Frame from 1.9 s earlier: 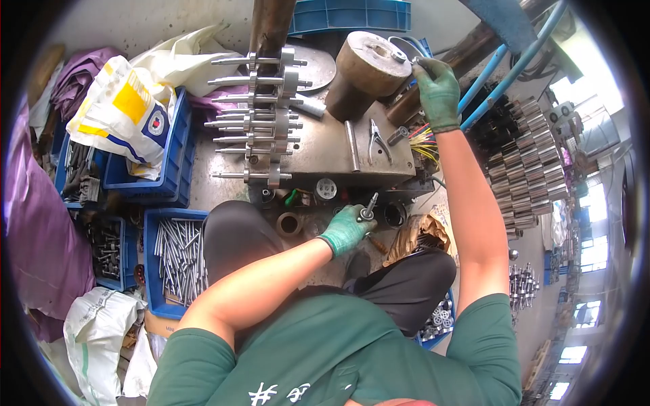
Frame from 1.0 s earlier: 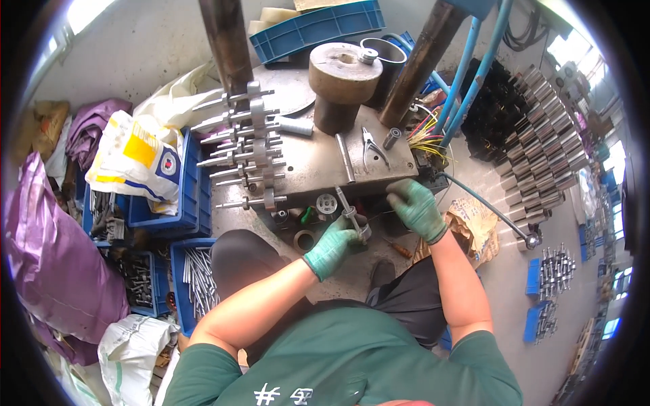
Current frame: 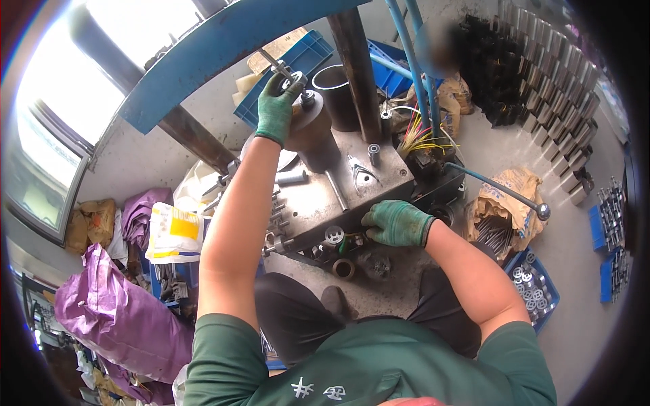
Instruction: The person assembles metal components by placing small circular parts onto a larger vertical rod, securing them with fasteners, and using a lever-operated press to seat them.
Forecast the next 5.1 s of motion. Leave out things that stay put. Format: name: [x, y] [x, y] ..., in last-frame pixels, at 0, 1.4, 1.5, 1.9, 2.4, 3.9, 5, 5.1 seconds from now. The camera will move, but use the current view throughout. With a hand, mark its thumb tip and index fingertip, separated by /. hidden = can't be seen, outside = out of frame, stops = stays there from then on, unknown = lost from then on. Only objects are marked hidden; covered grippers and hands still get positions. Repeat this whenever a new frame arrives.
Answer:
steel shaft with gear wheels: [287, 76] [299, 73] stops
blue press lever with ball knob: [498, 186] [489, 179] [489, 185] [485, 200] [487, 197] [485, 191] [486, 197] [486, 198]
left hand: [301, 85]/[291, 71] [315, 80]/[302, 63] [314, 81]/[300, 65] [314, 81]/[300, 65] [313, 81]/[298, 66] [311, 78]/[305, 74] stops
right hand: [372, 234]/[369, 225] [511, 213]/[506, 194] [511, 227]/[506, 211] [502, 252]/[503, 245] [504, 240]/[502, 227] [515, 224]/[505, 206] [513, 236]/[506, 227] [513, 239]/[505, 229]

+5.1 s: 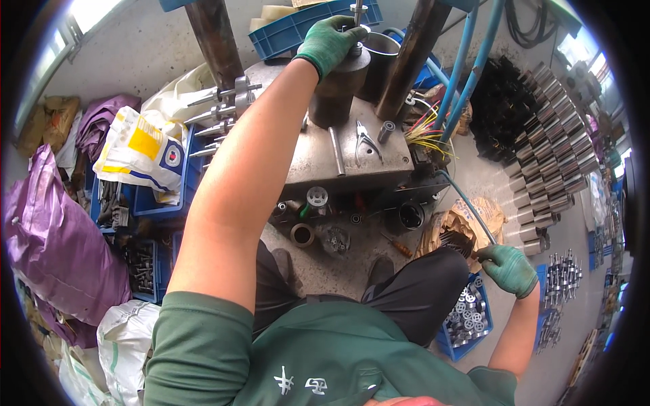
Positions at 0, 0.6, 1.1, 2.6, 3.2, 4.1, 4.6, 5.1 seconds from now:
steel shaft with gear wheels: [356, 22] [358, 25] [359, 26] [376, 47] [394, 232] [436, 356] [419, 402] hidden
blue press lever with ball knob: [476, 215] [477, 212] [477, 213] [506, 167] [495, 208] stops
left hand: [371, 33]/[363, 28] [369, 33]/[362, 27] [370, 34]/[363, 28] [378, 74]/[372, 44] [374, 262]/[394, 226] [333, 249]/[351, 238] [321, 246]/[336, 236] [339, 243]/[353, 228]
right hand: [490, 260]/[484, 249] [492, 258]/[485, 248] [491, 259]/[485, 249] [532, 125]/[540, 119] [383, 250]/[392, 218] [441, 349]/[438, 351] outside/[416, 405] [458, 373]/[460, 368]

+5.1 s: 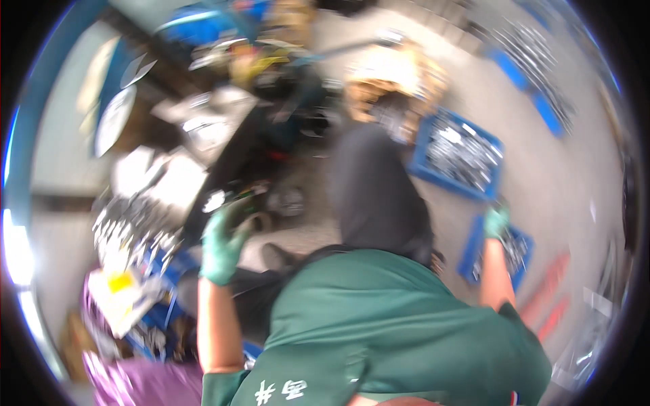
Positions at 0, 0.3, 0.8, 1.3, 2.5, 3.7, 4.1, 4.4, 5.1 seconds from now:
steel shaft with gear wheels: [170, 255] [170, 255] [176, 251] [184, 239] [236, 187] [154, 185] [87, 110] [94, 100] [93, 98]
blue press lever with ball knob: [350, 47] [350, 47] [350, 47] [350, 47] [350, 47] [350, 47] [350, 47] [350, 47] [306, 60]
left hand: [247, 225]/[246, 202] [178, 250]/[182, 235] [166, 244]/[174, 240] [168, 240]/[174, 235] [250, 188]/[251, 183] [174, 190]/[150, 177] [101, 107]/[87, 103] [102, 99]/[89, 94] [108, 95]/[94, 90]
right hand: [499, 203]/[498, 197] [384, 135]/[374, 137] [270, 174]/[263, 170] [279, 161]/[271, 157] [136, 86]/[133, 79] [229, 148]/[226, 143] [227, 147]/[222, 142] [235, 155]/[228, 156] [313, 78]/[295, 64]

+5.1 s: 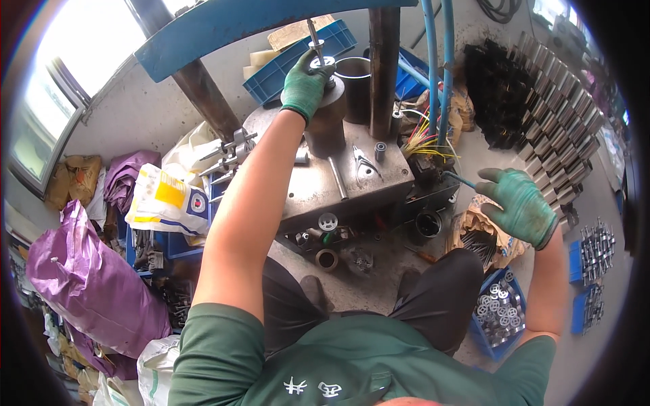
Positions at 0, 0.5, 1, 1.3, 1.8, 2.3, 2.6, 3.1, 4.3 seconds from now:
blue press lever with ball knob: [481, 190] [483, 212] [485, 211] [485, 210] [487, 206] [501, 157] [500, 179] [488, 209] [489, 206]
left hand: [335, 68]/[324, 50] [340, 65]/[327, 49] [341, 64]/[327, 48] [339, 64]/[326, 48] [336, 64]/[331, 55] stops
right hand: [486, 213]/[481, 193] [489, 264]/[492, 257] [495, 254]/[492, 245] [496, 250]/[494, 241] [504, 234]/[501, 220] [530, 99]/[533, 86] [532, 154]/[530, 136] [502, 252]/[498, 242] [506, 243]/[500, 234]

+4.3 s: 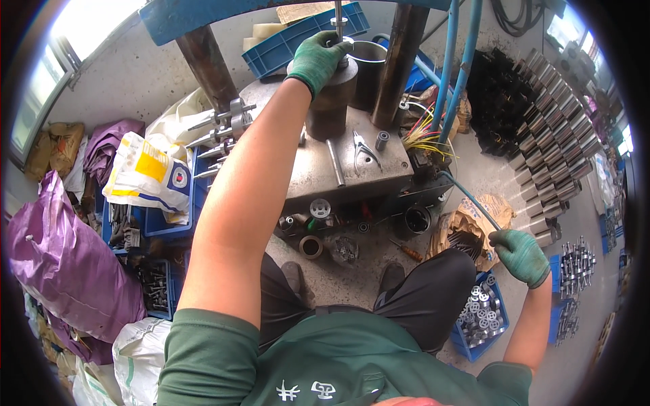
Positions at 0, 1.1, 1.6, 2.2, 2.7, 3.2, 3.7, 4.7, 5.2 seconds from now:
steel shaft with gear wheels: [339, 33] [335, 33] [366, 162] [427, 236] [477, 335] outside hidden hidden hidden
steel shaft with gear wheels: hidden hidden hidden hidden hidden hidden hidden [234, 173] [324, 180]
blue press lever with ball knob: [481, 209] [498, 151] [490, 199] stops
left hand: [354, 43]/[347, 37] [350, 52]/[339, 35] [380, 192]/[371, 158] [352, 216]/[360, 194] [359, 239]/[372, 223] [342, 253]/[360, 247] [344, 222]/[353, 208] [232, 160]/[232, 169] [332, 188]/[328, 172]
right hand: [500, 248]/[493, 239] [535, 92]/[536, 85] [518, 196]/[521, 181] [423, 223]/[410, 216] [476, 325]/[477, 322] outside [505, 333]/[510, 329] [390, 192]/[388, 183] [401, 156]/[403, 141]

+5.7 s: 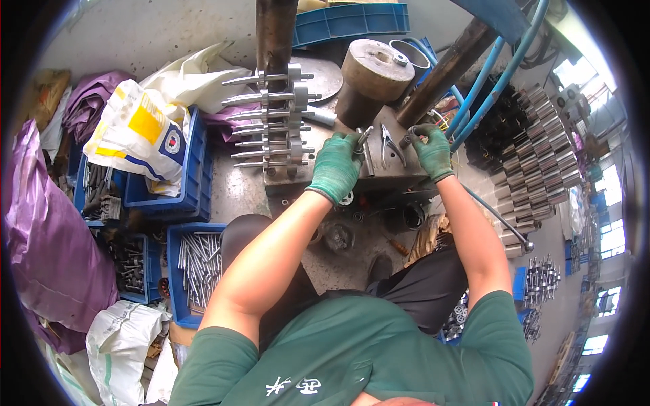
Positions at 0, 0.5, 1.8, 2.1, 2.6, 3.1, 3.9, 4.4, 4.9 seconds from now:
steel shaft with gear wheels: [359, 145] [349, 141] [350, 143] [345, 144] [332, 149] [386, 26] [390, 30] [394, 27] [398, 28]
blue press lever with ball knob: [495, 212] [495, 212] [495, 212] [495, 212] [495, 212] [495, 212] [495, 212] [481, 211] [480, 219]
left hand: [357, 156]/[357, 141] [353, 153]/[345, 145] [353, 157]/[347, 153] [350, 163]/[340, 148] [340, 167]/[335, 150] [397, 39]/[388, 24] [398, 44]/[392, 26] [405, 41]/[399, 33] [409, 45]/[400, 33]
right hand: [411, 134]/[415, 130] [402, 130]/[406, 124] [397, 60]/[400, 53] [408, 71]/[412, 58] [406, 195]/[405, 188] [404, 197]/[397, 188] [458, 226]/[456, 207] [490, 249]/[489, 235] [487, 258]/[484, 250]

